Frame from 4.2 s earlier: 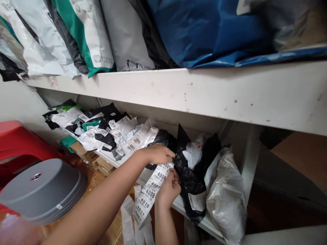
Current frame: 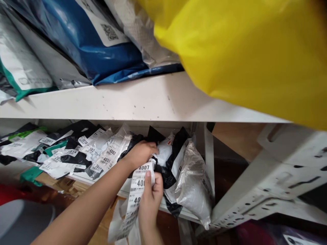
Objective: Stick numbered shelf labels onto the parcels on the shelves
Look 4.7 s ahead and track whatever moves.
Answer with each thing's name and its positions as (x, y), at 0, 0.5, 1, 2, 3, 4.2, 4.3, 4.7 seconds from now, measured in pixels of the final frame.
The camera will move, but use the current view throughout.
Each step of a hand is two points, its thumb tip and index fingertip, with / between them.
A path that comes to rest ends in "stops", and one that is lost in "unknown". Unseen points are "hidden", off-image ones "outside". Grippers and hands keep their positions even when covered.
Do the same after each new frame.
strip of numbered labels: (137, 192) (145, 185) (143, 182) (132, 212) (151, 209) (150, 222) (156, 216) (156, 201)
label 4007: (144, 168) (158, 159) (161, 159) (162, 156) stops
label 4008: (140, 183) (152, 170) (154, 167) (136, 196) (157, 197) (162, 179) (160, 180) hidden
label 4010: (136, 200) (147, 182) (148, 178) (131, 207) (151, 209) (158, 202) (159, 201) (167, 181)
label 4011: (134, 205) (140, 195) (139, 187) (128, 224) (146, 218) (153, 219) (154, 219) (159, 195)
label 4001: hidden (133, 206) (132, 193) hidden hidden hidden hidden (154, 210)
label 4002: hidden (126, 215) (126, 198) hidden hidden hidden hidden (148, 217)
left hand: (150, 156)/(159, 155) (158, 156)/(152, 164) (163, 159)/(163, 156) (158, 154)/(160, 150) (151, 171)/(149, 175) (162, 180)/(161, 168) (158, 178)/(153, 161) (172, 166)/(180, 164)
right hand: (148, 174)/(144, 181) (163, 164)/(162, 165) (165, 163)/(160, 166) (138, 204)/(141, 200) (162, 199)/(157, 198) (159, 202)/(156, 213) (164, 199)/(162, 205) (170, 187)/(165, 184)

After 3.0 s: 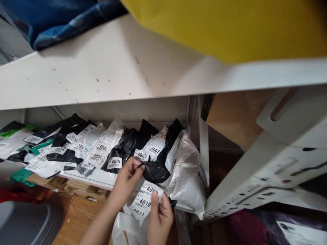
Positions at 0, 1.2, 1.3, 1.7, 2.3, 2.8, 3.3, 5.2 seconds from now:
strip of numbered labels: (144, 203) (143, 216) (149, 209) (149, 195) (151, 188) (160, 186) (159, 200) hidden
label 4008: (151, 190) (155, 172) (152, 173) hidden hidden hidden hidden (151, 170)
label 4010: (144, 203) (152, 195) (152, 194) (160, 174) (167, 168) (167, 168) (166, 169) hidden
label 4011: (138, 212) (146, 213) (147, 213) (152, 189) (157, 181) (163, 179) (161, 184) hidden
label 4001: hidden hidden hidden (146, 203) (148, 192) (152, 197) (157, 202) hidden
label 4002: hidden hidden hidden (141, 211) (140, 200) hidden hidden hidden
left hand: (144, 165)/(141, 169) (155, 173)/(154, 161) (151, 171)/(145, 155) (165, 159)/(174, 156) (165, 150)/(164, 166) (170, 162)/(169, 162) (171, 161)/(171, 164) (181, 175)/(184, 162)
right hand: (155, 192)/(151, 191) (153, 195)/(149, 206) (158, 192)/(156, 198) (163, 179)/(159, 177) (167, 172)/(172, 169) unknown

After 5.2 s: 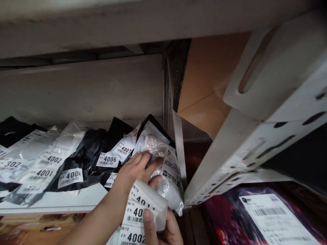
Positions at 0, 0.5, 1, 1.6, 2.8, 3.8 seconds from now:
strip of numbered labels: hidden hidden hidden (150, 217) (145, 237) (146, 227)
silver-white plastic parcel: (163, 170) (164, 172) (161, 166) (162, 160) (159, 172) (156, 166)
label 4011: hidden hidden hidden (161, 183) (146, 194) (147, 193)
label 4001: hidden hidden hidden (149, 208) (146, 230) (146, 217)
left hand: (157, 174)/(160, 159) (157, 174)/(159, 159) (157, 168)/(162, 160) (159, 179)/(159, 179) (136, 219)/(124, 243) (137, 212)/(133, 228)

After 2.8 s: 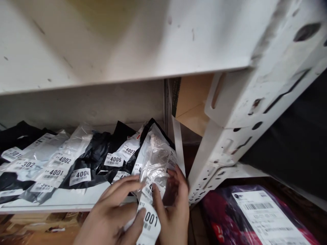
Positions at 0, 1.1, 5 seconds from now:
label 4001: (149, 219) (148, 210) hidden
left hand: (140, 210)/(130, 230) (140, 206)/(137, 220) unknown
right hand: (160, 185)/(174, 167) (157, 175)/(159, 157) unknown

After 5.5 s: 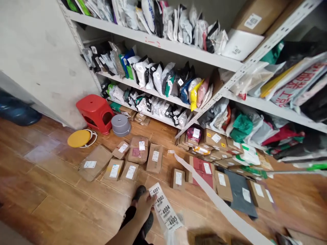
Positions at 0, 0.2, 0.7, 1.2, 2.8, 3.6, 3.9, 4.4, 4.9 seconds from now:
strip of numbered labels: (165, 210) (160, 215) (142, 196) (139, 182) hidden (133, 176) (132, 176) (130, 177) (124, 180)
label 4001: (155, 191) (157, 202) (145, 188) (142, 177) (155, 174) stops
label 4002: (160, 200) (159, 213) (142, 197) (140, 181) hidden (137, 168) (136, 168) (141, 163) (139, 163)
label 4004: (166, 210) (161, 225) (140, 200) (138, 185) hidden (134, 172) (134, 172) (133, 171) (124, 174)
label 4005: (172, 222) hidden hidden hidden hidden (133, 176) (132, 176) (131, 175) (124, 179)
label 4006: hidden hidden hidden hidden hidden (131, 180) (131, 181) (129, 179) (124, 184)
left hand: (159, 196)/(157, 197) (158, 203)/(158, 208) (145, 188)/(145, 193) (142, 175)/(139, 179) unknown

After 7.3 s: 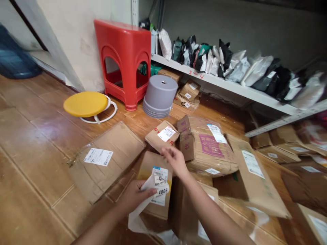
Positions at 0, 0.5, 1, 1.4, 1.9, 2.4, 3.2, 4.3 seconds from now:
strip of numbered labels: (156, 187) outside outside outside outside outside outside (135, 241)
label 4005: (160, 180) (185, 243) outside outside outside hidden hidden hidden
label 4006: (162, 192) outside outside outside outside (169, 235) (144, 229) hidden
left hand: (157, 190)/(155, 194) outside (188, 244)/outside outside outside (164, 235)/outside (143, 224)/(136, 239) (138, 225)/(140, 221)
right hand: (162, 152)/(159, 153) (189, 242)/(182, 240) outside/(188, 235) outside outside outside/(169, 235) (150, 226)/(152, 228) (142, 225)/(142, 226)

